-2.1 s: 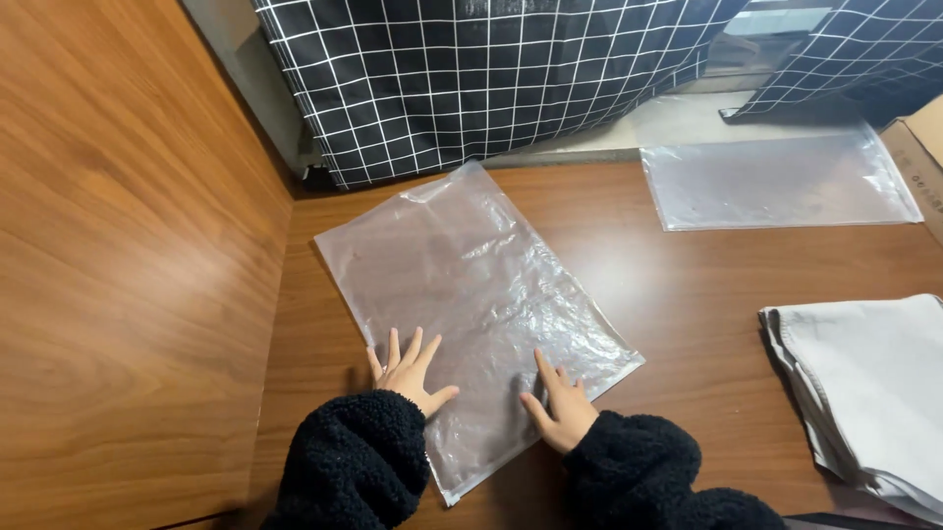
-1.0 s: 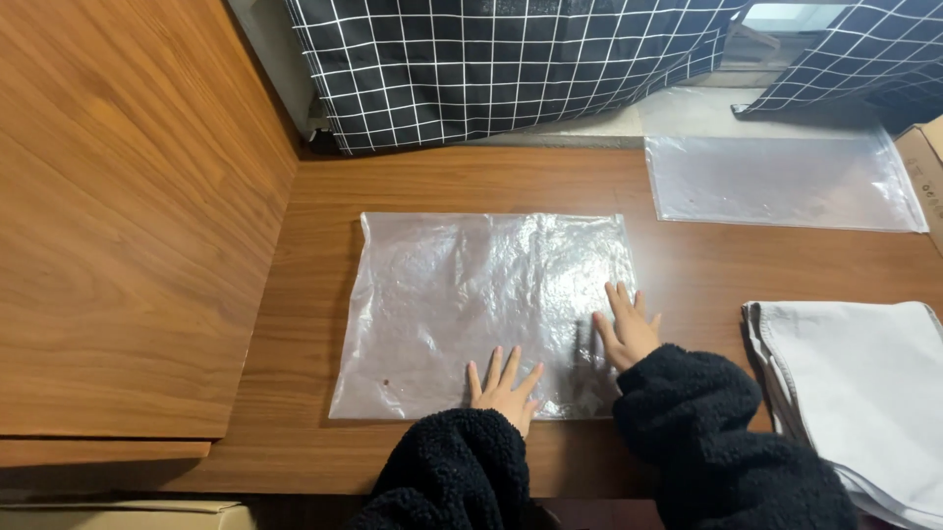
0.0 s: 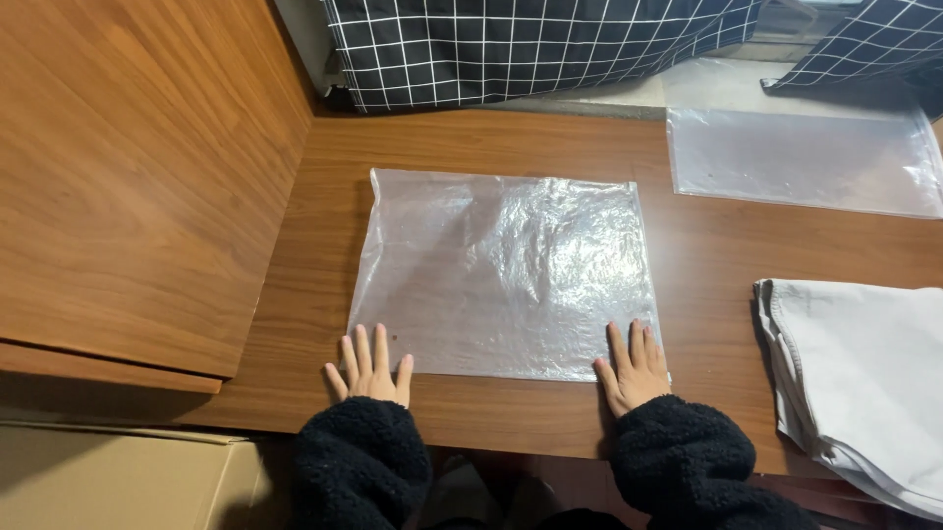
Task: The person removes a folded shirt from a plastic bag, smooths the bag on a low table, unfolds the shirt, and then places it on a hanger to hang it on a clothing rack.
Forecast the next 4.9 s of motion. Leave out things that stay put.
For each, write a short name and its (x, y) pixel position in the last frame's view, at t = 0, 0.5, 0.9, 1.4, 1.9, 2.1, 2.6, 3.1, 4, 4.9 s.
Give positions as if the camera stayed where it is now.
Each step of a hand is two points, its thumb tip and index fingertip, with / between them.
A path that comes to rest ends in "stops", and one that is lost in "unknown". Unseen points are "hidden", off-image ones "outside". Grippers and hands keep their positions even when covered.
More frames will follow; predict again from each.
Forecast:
left hand: (408, 358)/(379, 329) (463, 342)/(430, 298) (484, 324)/(470, 285) (404, 305)/(380, 272) (501, 231)/(491, 192) (495, 229)/(485, 199) (432, 214)/(411, 190) (441, 241)/(416, 205) (413, 329)/(395, 289) (375, 287)/(370, 283)
right hand: (597, 360)/(612, 324) (573, 333)/(588, 299) (529, 317)/(532, 282) (603, 296)/(615, 266) (509, 225)/(511, 187) (503, 229)/(501, 202) (551, 212)/(566, 190) (562, 234)/(581, 210) (582, 316)/(594, 281) (658, 296)/(675, 297)

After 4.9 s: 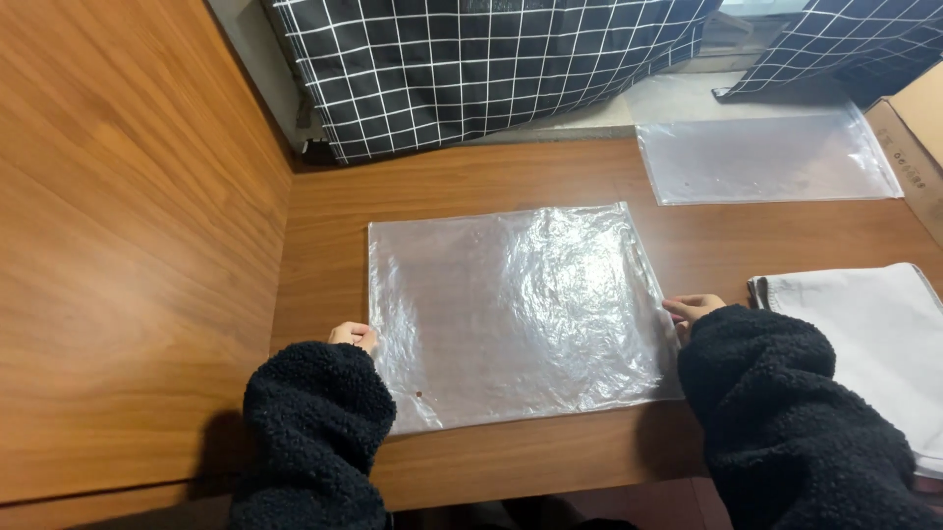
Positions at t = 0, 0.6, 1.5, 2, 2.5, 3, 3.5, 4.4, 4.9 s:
clear plastic zip bag: (513, 312) (542, 292) (772, 198) (746, 172) (737, 149) (740, 145) (752, 121) stops
left hand: (375, 336)/(369, 332) (399, 296)/(393, 298) (630, 185)/(638, 168) (629, 166)/(630, 154) (636, 146)/(632, 139) (644, 146)/(626, 131) (720, 177)/(710, 153) (699, 181)/(677, 148) (688, 180)/(676, 148)
right hand: (659, 306)/(674, 304) (715, 272)/(718, 271) (935, 193)/(930, 191) (886, 180)/(879, 173) (856, 163)/(861, 151) (848, 162)/(859, 137) (725, 178)/(718, 159) (702, 159)/(684, 145) (644, 112)/(638, 95)

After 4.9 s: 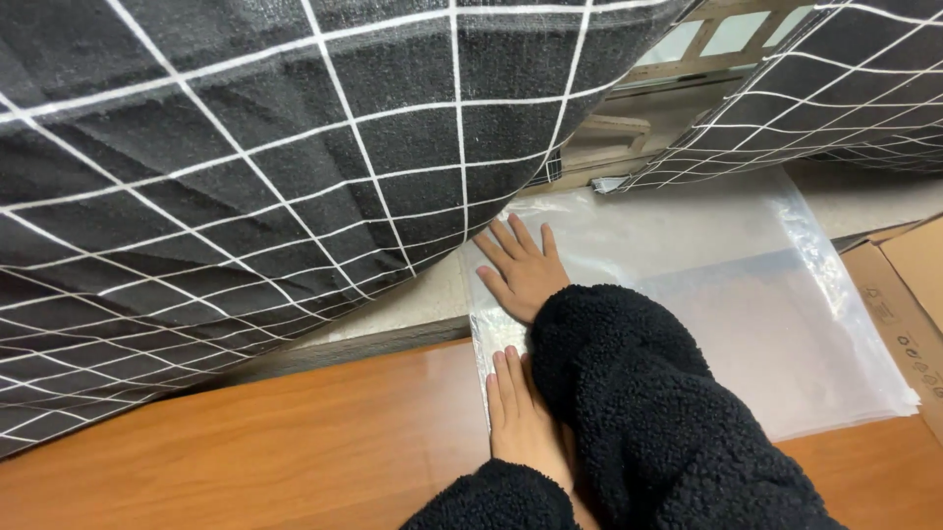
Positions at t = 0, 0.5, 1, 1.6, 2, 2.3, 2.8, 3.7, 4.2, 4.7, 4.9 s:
left hand: (552, 406)/(528, 354) (569, 409)/(524, 356) (567, 403)/(523, 349) (579, 399)/(526, 345) (581, 400)/(524, 346) (597, 415)/(564, 350) (600, 425)/(561, 354) (610, 453)/(568, 366) outside outside outside
right hand: (483, 271)/(479, 232) (523, 260)/(511, 227) (692, 236)/(694, 201) (668, 270)/(689, 229) (745, 284)/(766, 243) (684, 314)/(703, 273) (721, 354)/(740, 306) (777, 349)/(795, 305) outside/(934, 506) outside outside

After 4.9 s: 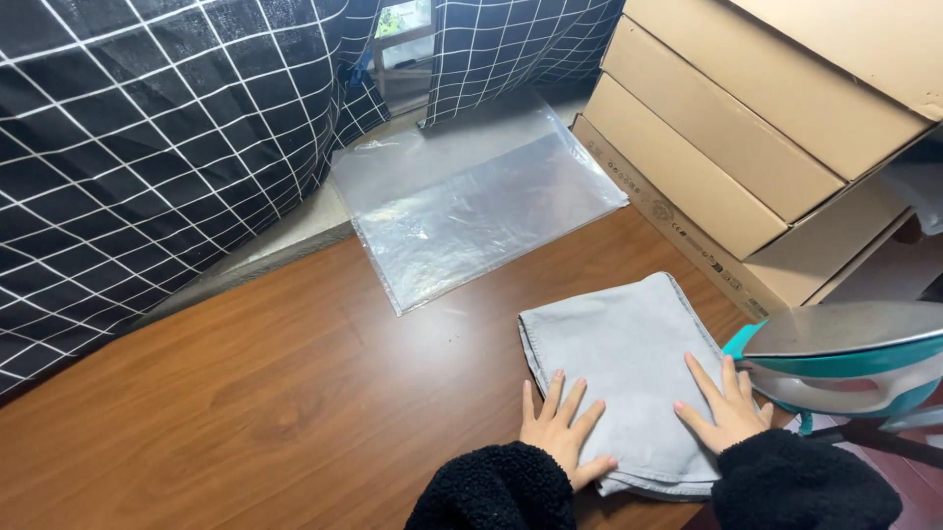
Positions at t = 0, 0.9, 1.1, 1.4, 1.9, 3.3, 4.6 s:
light gray button-up shirt: (622, 380) (454, 425) (390, 442) (324, 455) (290, 457) (285, 491) outside
left hand: (613, 460)/(598, 403) outside/(350, 519) outside outside outside outside outside
right hand: (675, 405)/(688, 358) (487, 485)/(478, 435) (418, 504)/(408, 453) (348, 516)/(333, 466) outside (388, 462)/(419, 410) outside/(295, 525)

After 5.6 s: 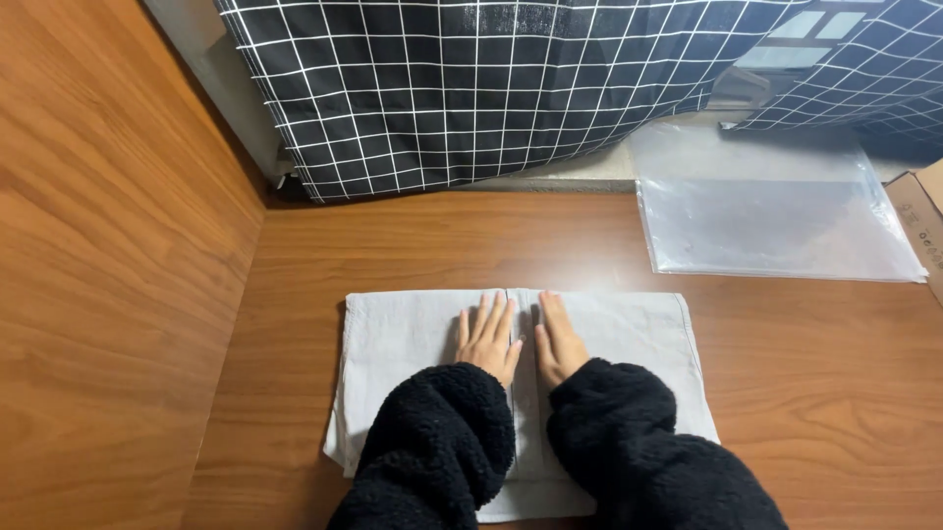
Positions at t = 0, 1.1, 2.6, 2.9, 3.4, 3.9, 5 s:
light gray button-up shirt: (523, 386) (523, 386) (536, 439) (537, 414) (533, 370) (521, 389) (521, 389)
left hand: (520, 342)/(512, 301) (323, 371)/(293, 321) (328, 388)/(361, 397) (324, 314)/(342, 273) (429, 274)/(380, 223) (451, 449)/(420, 377) outside/(441, 487)
right hand: (541, 329)/(542, 292) (719, 359)/(730, 334) (797, 335)/(738, 383) (864, 275)/(763, 275) (674, 254)/(688, 223) (689, 401)/(699, 336) outside/(625, 481)

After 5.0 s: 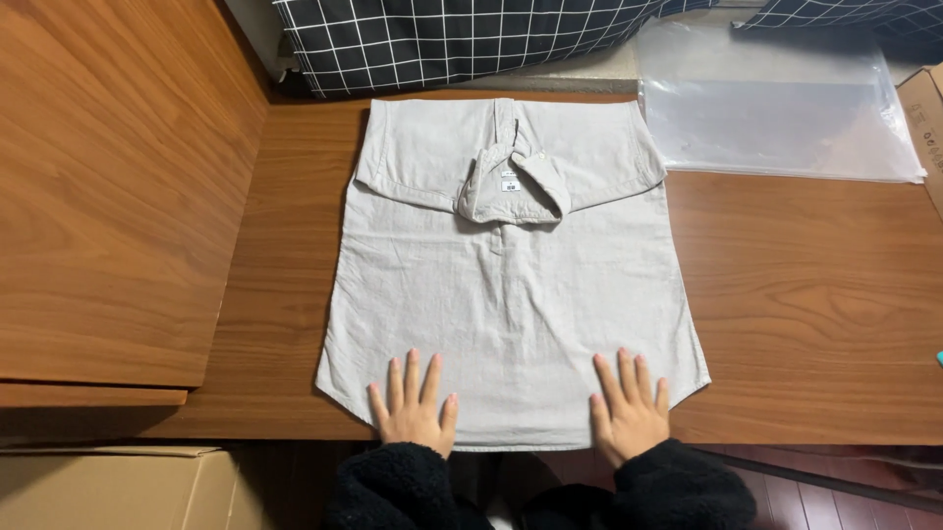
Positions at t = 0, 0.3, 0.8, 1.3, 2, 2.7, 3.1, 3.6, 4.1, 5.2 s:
light gray button-up shirt: (511, 272) (511, 272) (511, 272) (511, 272) (511, 272) (512, 278) (515, 305) (515, 338) (518, 360) (520, 360)
left hand: (452, 398)/(435, 358) (379, 391)/(353, 356) (504, 351)/(510, 308) (407, 325)/(390, 290) (517, 306)/(516, 270) (406, 273)/(380, 244) (407, 302)/(376, 271) (407, 356)/(371, 322) (404, 403)/(367, 363) (353, 305)/(343, 289)
right hand: (596, 398)/(602, 356) (672, 382)/(689, 347) (509, 348)/(513, 306) (627, 319)/(637, 286) (524, 292)/(522, 257) (615, 266)/(628, 238) (622, 291)/(636, 262) (627, 339)/(640, 306) (636, 387)/(652, 348) (700, 305)/(713, 291)

